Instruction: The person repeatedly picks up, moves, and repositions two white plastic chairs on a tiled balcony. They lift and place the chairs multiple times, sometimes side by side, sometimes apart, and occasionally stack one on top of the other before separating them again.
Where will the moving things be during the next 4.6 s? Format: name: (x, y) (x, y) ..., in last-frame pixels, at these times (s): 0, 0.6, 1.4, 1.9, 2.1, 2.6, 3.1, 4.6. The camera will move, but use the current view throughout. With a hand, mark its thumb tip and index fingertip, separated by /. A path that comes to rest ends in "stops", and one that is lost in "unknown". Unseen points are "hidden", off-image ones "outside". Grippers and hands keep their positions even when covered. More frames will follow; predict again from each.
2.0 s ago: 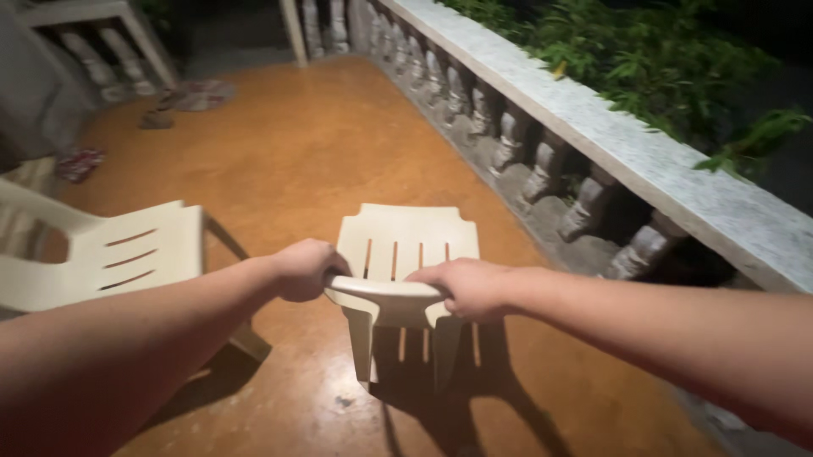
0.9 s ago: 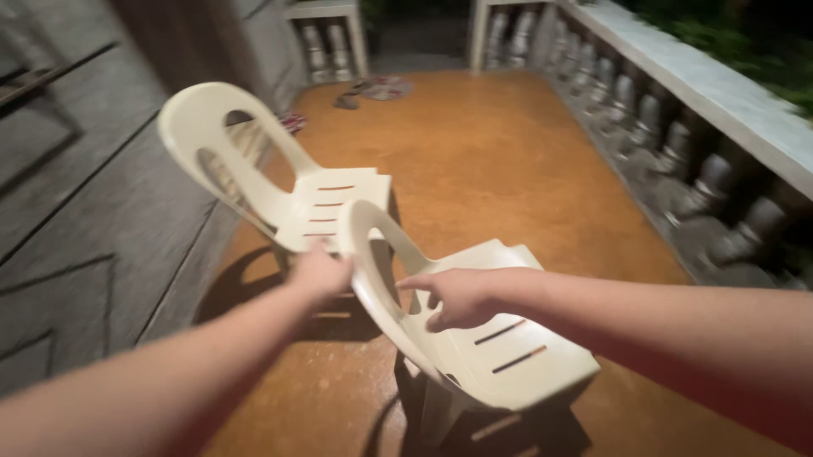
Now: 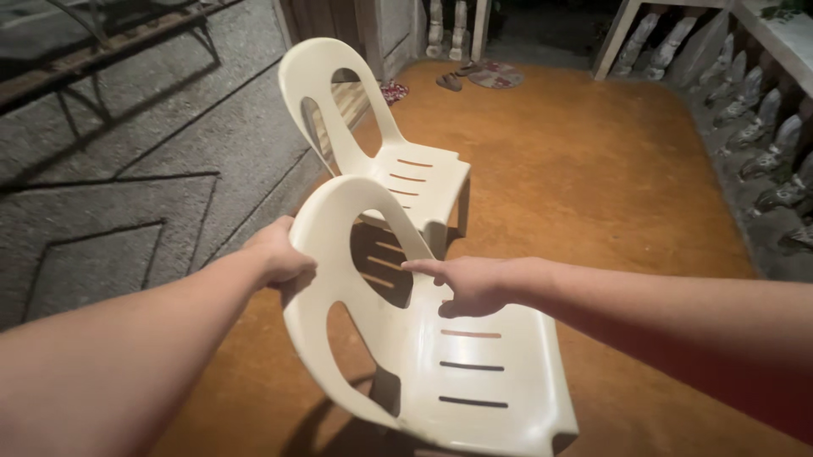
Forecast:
white plastic chair: (426, 343) (334, 343) (323, 323) (308, 300) (315, 296) (305, 292) (278, 301) (284, 314)
left hand: (317, 264)/(300, 231) (185, 252)/(167, 217) (141, 268)/(132, 239) (156, 288)/(131, 247) (199, 295)/(191, 259) (199, 331)/(199, 308) (230, 338)/(214, 320) (450, 290)/(404, 223)
right hand: (450, 312)/(406, 262) (370, 310)/(336, 261) (365, 255)/(321, 222) (353, 265)/(307, 231) (343, 273)/(296, 240) (370, 272)/(320, 237) (427, 206)/(378, 178) (524, 188)/(477, 157)

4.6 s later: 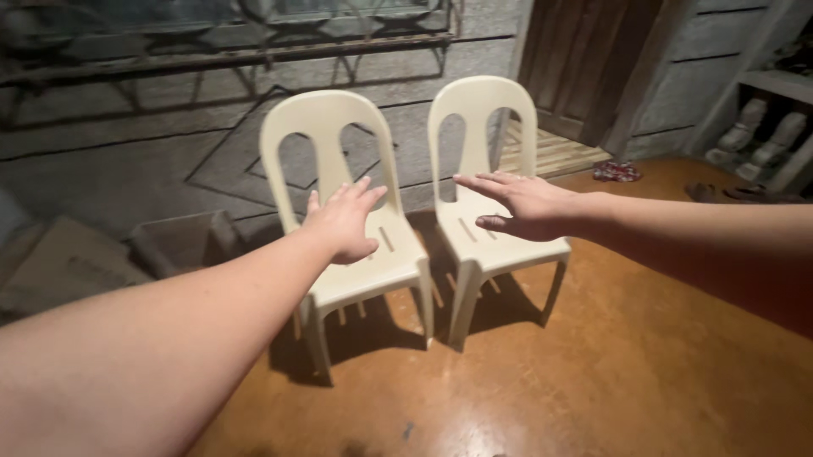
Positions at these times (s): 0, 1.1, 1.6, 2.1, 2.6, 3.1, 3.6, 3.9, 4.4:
white plastic chair: (493, 213) (493, 213) (493, 213) (489, 211) (505, 224) (541, 221) (563, 245) (598, 272) (673, 372)
left hand: (370, 246)/(380, 187) (448, 142)/(449, 109) (436, 135)/(432, 115) (442, 131)/(435, 118) (452, 133)/(453, 128) (514, 127)/(517, 109) (576, 146)/(582, 123) (632, 171)/(645, 145) (790, 216)/outside
right hand: (478, 223)/(457, 176) (514, 139)/(502, 103) (498, 129)/(492, 101) (503, 106)/(497, 81) (537, 122)/(528, 95) (564, 131)/(553, 87) (630, 123)/(635, 92) (714, 146)/(728, 130) outside

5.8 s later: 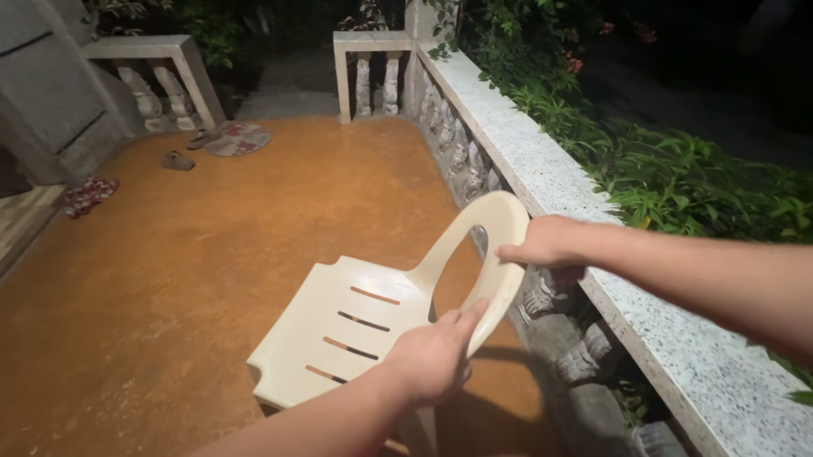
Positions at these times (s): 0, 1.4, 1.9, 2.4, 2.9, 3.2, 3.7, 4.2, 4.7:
white plastic chair: (387, 324) (300, 274) (285, 217) (293, 147) (281, 116) (264, 109) (242, 120) (252, 137) (253, 147)
left hand: (463, 365)/(479, 302) (305, 282)/(319, 278) (295, 223)/(308, 220) (291, 157)/(304, 155) (269, 130)/(269, 133) (252, 125)/(239, 131) (243, 130)/(240, 139) (272, 135)/(271, 146) (302, 160)/(286, 181)
right hand: (502, 258)/(529, 258) (366, 254)/(359, 260) (352, 201)/(343, 209) (341, 140)/(334, 147) (314, 110)/(303, 118) (295, 99)/(288, 108) (271, 97)/(270, 106) (245, 106)/(247, 116) (251, 122)/(253, 133)

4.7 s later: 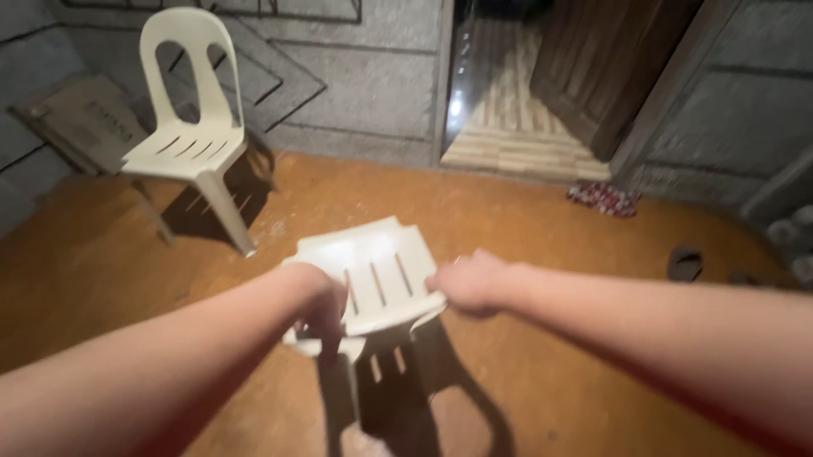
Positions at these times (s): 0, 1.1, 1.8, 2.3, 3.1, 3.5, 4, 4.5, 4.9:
white plastic chair: (371, 292) (423, 303) (463, 351) (484, 363) (503, 351) (505, 355) (507, 374) (541, 363) (549, 363)
left hand: (321, 371)/(313, 341) (432, 375)/(410, 366) (485, 432)/(461, 427) (525, 407)/(493, 393) (540, 431)/(513, 386) (533, 444)/(510, 401) outside/(511, 422) (586, 455)/(545, 409) (599, 456)/(557, 409)
right hand: (449, 295)/(440, 301) (483, 245)/(470, 264) (498, 270)/(491, 289) (536, 293)/(511, 308) (531, 280)/(523, 324) (537, 291)/(532, 323) (528, 295)/(528, 327) (567, 301)/(562, 323) (572, 297)/(566, 321)

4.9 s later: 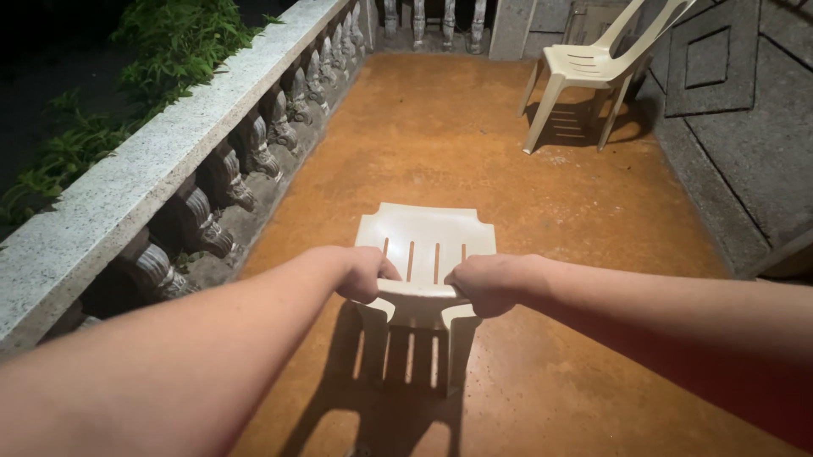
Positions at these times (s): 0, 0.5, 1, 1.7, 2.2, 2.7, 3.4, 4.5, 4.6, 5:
white plastic chair: (422, 269) (421, 271) (400, 270) (390, 263) (385, 263) (382, 271) (382, 263) (397, 253) (406, 252) (402, 267)
left hand: (364, 293)/(398, 293) (366, 301)/(403, 297) (324, 293)/(367, 291) (318, 287)/(359, 280) (307, 289)/(346, 282) (310, 307)/(348, 298) (323, 296)/(344, 286) (366, 278)/(375, 274) (371, 288)/(379, 282) (464, 216)/(462, 219)
right hand: (483, 302)/(463, 303) (479, 302)/(458, 303) (447, 297)/(423, 297) (418, 291)/(404, 287) (416, 296)/(396, 291) (416, 301)/(401, 297) (407, 296)/(388, 291) (435, 287)/(417, 271) (450, 298)/(427, 262) (572, 252)/(555, 205)

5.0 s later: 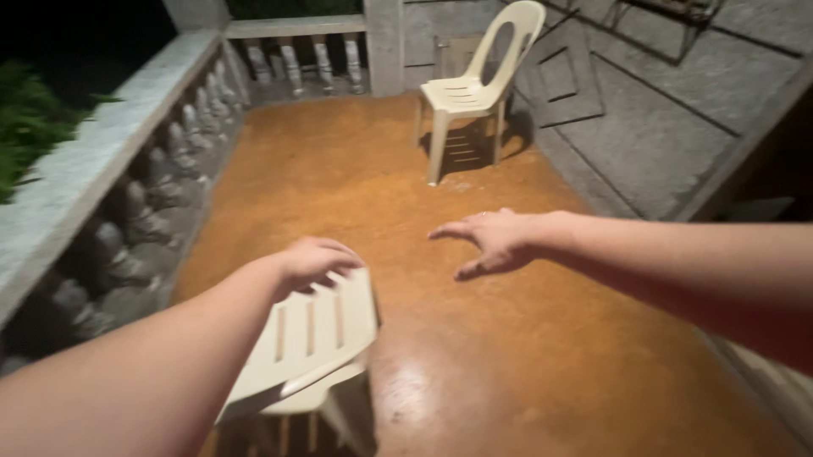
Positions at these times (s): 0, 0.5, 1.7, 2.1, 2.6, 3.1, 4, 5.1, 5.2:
white plastic chair: (470, 94) (470, 94) (470, 94) (470, 94) (470, 94) (470, 94) (415, 93) (343, 74) (348, 78)
left hand: (353, 268)/(353, 269) (354, 308)/(353, 310) (371, 119)/(370, 120) (360, 110)/(359, 112) (355, 101)/(346, 106) (378, 52)/(355, 53) (357, 51)/(332, 51) (279, 72)/(252, 70) (283, 76)/(256, 73)
right hand: (463, 279)/(435, 234) (513, 223)/(485, 192) (464, 68)/(444, 56) (435, 66)/(412, 62) (434, 63)/(415, 60) (448, 85)/(431, 78) (436, 101)/(423, 112) (340, 64)/(332, 76) (340, 68)/(331, 81)

